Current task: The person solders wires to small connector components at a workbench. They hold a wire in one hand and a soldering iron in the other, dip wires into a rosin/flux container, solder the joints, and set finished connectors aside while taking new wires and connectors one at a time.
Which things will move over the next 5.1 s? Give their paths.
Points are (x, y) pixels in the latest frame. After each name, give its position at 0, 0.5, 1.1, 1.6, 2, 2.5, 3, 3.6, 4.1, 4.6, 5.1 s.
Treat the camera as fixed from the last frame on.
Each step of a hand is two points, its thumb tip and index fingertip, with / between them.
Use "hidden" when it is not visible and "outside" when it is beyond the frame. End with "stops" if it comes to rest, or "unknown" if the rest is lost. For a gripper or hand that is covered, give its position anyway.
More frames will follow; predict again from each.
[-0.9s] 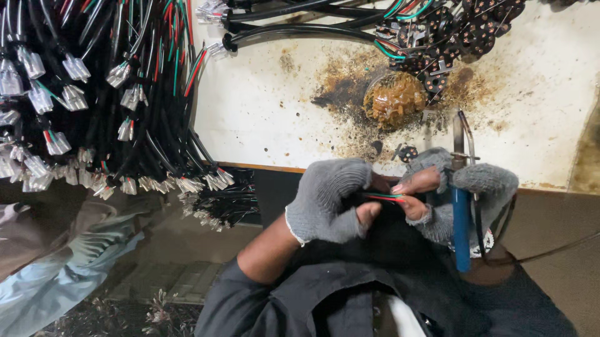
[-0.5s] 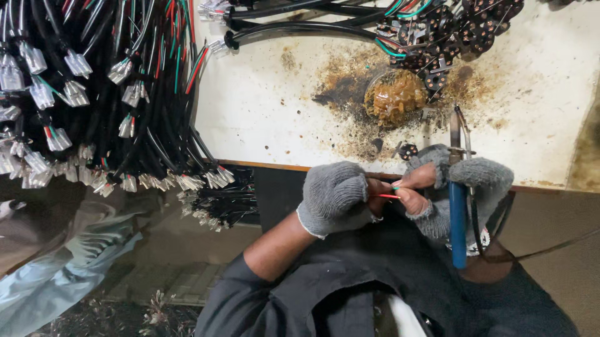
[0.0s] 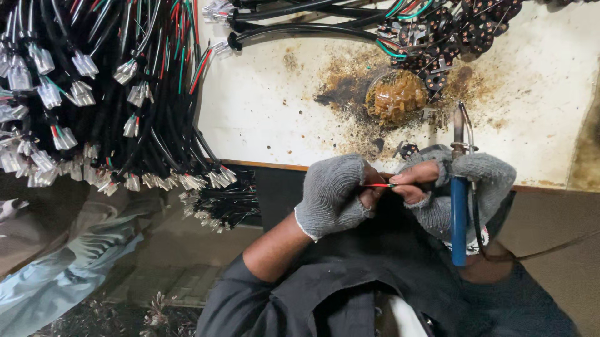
blue-handled soldering iron: (458, 184) (473, 195) (464, 171) (454, 167) (445, 176) (437, 214) (429, 218) (440, 215) (429, 216) (433, 213) (474, 187)
black cable with red and green wires: (369, 186) (365, 185) (333, 106) (335, 101) (361, 169) (371, 172) (374, 174) (375, 171) (375, 171) (374, 169) (376, 166)
small round black connector: (408, 151) (408, 151) (408, 153) (401, 153) (385, 154) stops
left hand: (377, 192)/(377, 185) (381, 179)/(364, 183) (360, 111)/(348, 109) (362, 105)/(355, 107) (376, 177)/(368, 167) (380, 183)/(371, 162) (380, 183)/(371, 164) (382, 180)/(370, 163) (384, 180)/(369, 165) (383, 179)/(374, 159) (384, 178)/(374, 161)
right hand: (399, 189)/(441, 165) (432, 187)/(421, 176) (418, 166)/(428, 144) (410, 161)/(419, 148) (389, 178)/(407, 153) (413, 217)/(422, 194) (411, 214)/(413, 206) (418, 210)/(420, 198) (411, 215)/(412, 210) (414, 209)/(419, 199) (435, 184)/(449, 166)

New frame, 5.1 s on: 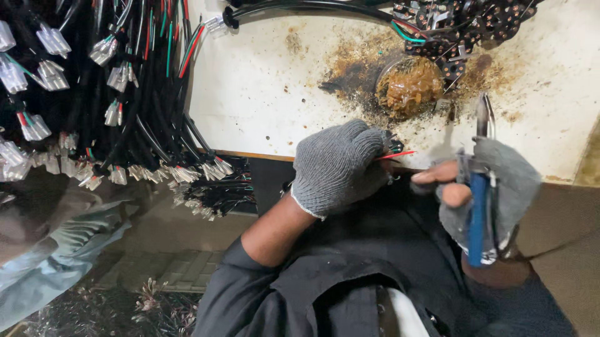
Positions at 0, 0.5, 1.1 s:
blue-handled soldering iron: (480, 181) (457, 159) (474, 168)
right hand: (440, 177)/(455, 159) (405, 154)/(414, 145) (409, 175)/(457, 154)

